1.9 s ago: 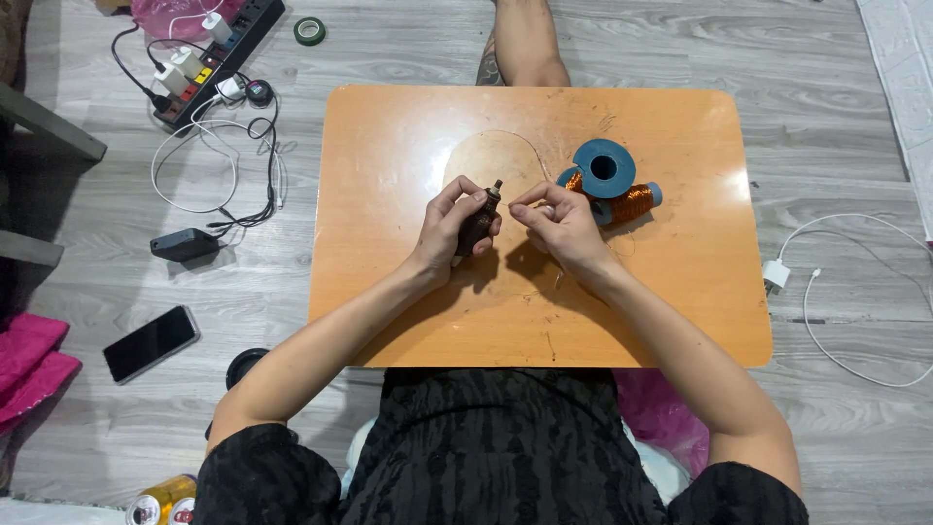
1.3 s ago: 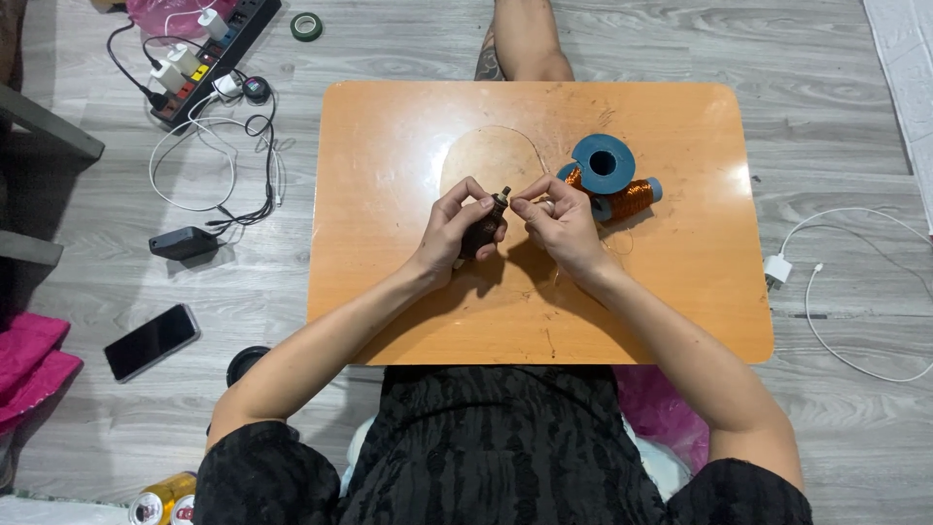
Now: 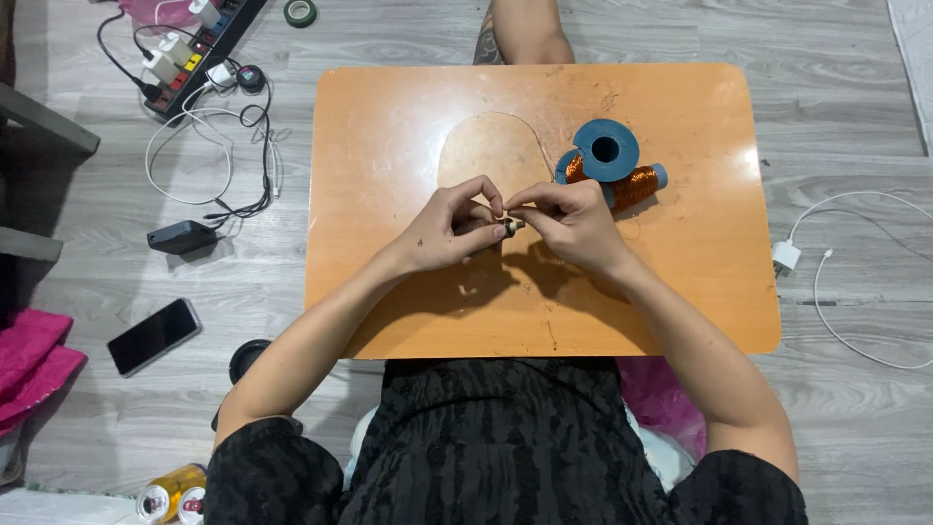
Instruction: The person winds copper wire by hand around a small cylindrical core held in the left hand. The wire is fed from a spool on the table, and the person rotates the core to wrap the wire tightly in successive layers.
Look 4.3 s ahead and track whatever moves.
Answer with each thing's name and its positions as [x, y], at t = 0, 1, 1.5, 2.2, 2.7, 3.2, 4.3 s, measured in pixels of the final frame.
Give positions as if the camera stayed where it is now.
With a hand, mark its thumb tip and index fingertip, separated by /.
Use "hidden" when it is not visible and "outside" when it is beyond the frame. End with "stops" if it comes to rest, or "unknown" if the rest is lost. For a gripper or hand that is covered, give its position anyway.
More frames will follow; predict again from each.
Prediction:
dark cylindrical motor core: [490, 226] [485, 207] [477, 199] [475, 203] [475, 210] stops
left hand: [501, 231]/[499, 214] [496, 211]/[498, 192] [498, 199]/[493, 185] [495, 194]/[493, 190] [487, 188]/[490, 188] [493, 180]/[487, 199] [483, 192]/[493, 193]

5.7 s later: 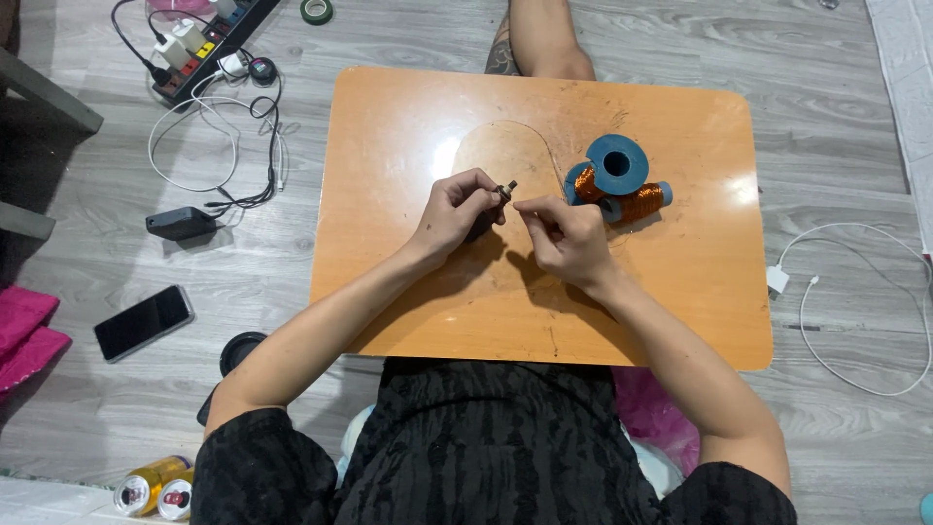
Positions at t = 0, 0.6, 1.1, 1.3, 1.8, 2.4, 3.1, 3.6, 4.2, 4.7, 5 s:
dark cylindrical motor core: [484, 217] [489, 227] [499, 240] [502, 235] [496, 207] [479, 200] [483, 199] [485, 210] stops
left hand: [498, 194]/[506, 201] [505, 206]/[500, 206] [516, 248]/[509, 230] [512, 246]/[508, 222] [508, 212]/[501, 196] [502, 202]/[504, 190] [512, 187]/[502, 190] [498, 193]/[501, 190] stops

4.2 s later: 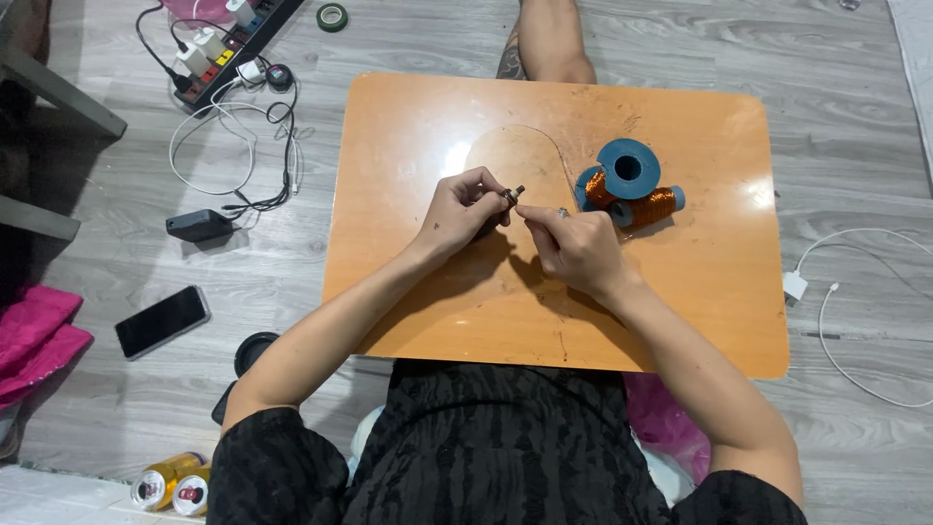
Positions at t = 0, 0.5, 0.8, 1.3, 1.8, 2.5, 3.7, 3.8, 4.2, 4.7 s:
dark cylindrical motor core: [491, 217] [489, 221] [493, 220] [495, 218] [494, 218] [488, 216] [490, 227] [490, 228] [492, 239] [504, 241]
left hand: [501, 198]/[507, 198] [504, 197]/[504, 196] [506, 198]/[506, 191] [506, 195]/[505, 190] [505, 194]/[505, 188] [496, 192]/[501, 194] [505, 200]/[505, 204] [505, 201]/[507, 206] [511, 217]/[513, 212] [522, 252]/[519, 216]

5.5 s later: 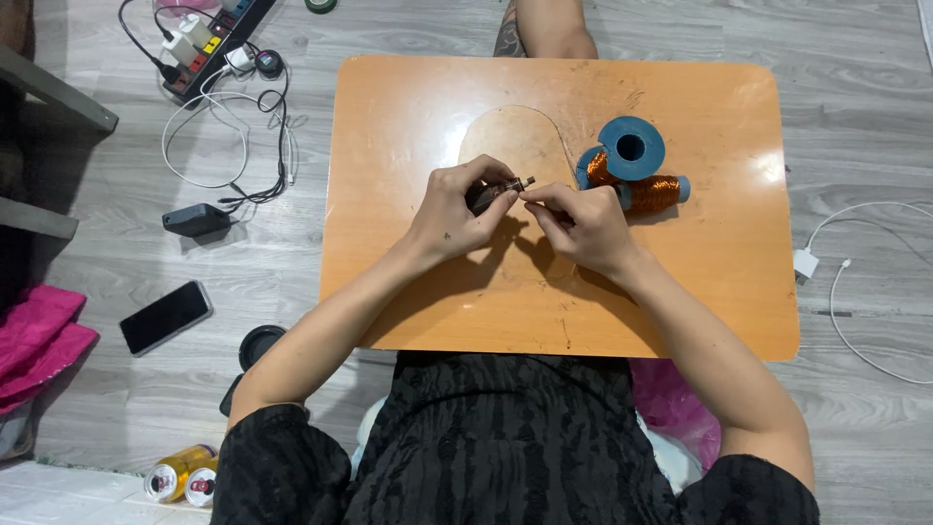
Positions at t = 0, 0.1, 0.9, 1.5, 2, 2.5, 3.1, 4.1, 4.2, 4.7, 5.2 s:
small copper wire spool: [655, 193] [655, 193] [650, 201] [652, 205] [652, 206] [647, 210] [645, 210] stops
left hand: [513, 196]/[513, 180] [511, 193]/[513, 177] [501, 183]/[507, 184] [501, 180]/[506, 188] [500, 182]/[504, 187] [499, 182]/[499, 193] [500, 176]/[503, 183] [499, 181]/[507, 184] [501, 180]/[510, 184] stops
right hand: [534, 199]/[524, 198] [535, 198]/[525, 195] [537, 199]/[519, 198] [539, 194]/[525, 193] [539, 197]/[520, 192] [540, 199]/[515, 186] [540, 197]/[512, 179] [538, 196]/[514, 181] [538, 197]/[518, 182] [535, 195]/[520, 184] [540, 195]/[521, 189]

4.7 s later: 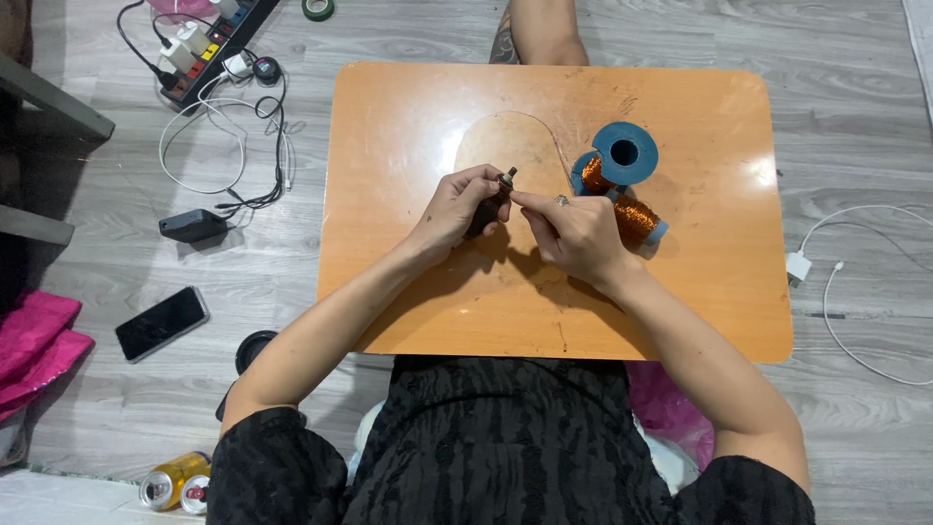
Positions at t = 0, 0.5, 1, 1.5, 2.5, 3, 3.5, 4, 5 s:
small copper wire spool: [634, 219] [633, 221] [635, 217] [649, 224] [651, 258] stops

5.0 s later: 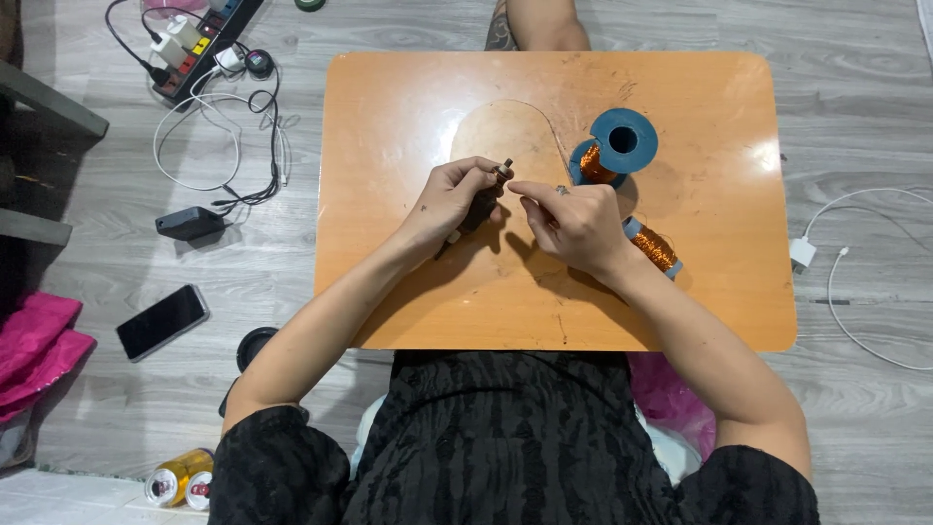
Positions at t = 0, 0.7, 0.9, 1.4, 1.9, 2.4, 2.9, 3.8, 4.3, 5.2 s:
dark cylindrical motor core: [480, 206] [481, 208] [482, 205] [482, 205] [486, 207] [485, 209] [483, 214] [502, 187] [503, 192] [496, 198]
left hand: [489, 172]/[506, 172] [492, 180]/[508, 180] [492, 179]/[508, 177] [493, 179]/[513, 174] [495, 180]/[511, 170] [495, 178]/[508, 164] [500, 186]/[500, 162] [517, 168]/[516, 171] [511, 172]/[517, 193] [509, 169]/[500, 197]
right hand: [533, 192]/[513, 183] [535, 190]/[521, 188] [534, 189]/[520, 189] [537, 184]/[521, 187] [531, 185]/[517, 185] [518, 184]/[504, 170] [522, 185]/[496, 170] [537, 164]/[518, 154] [532, 177]/[515, 165] [528, 180]/[510, 162]

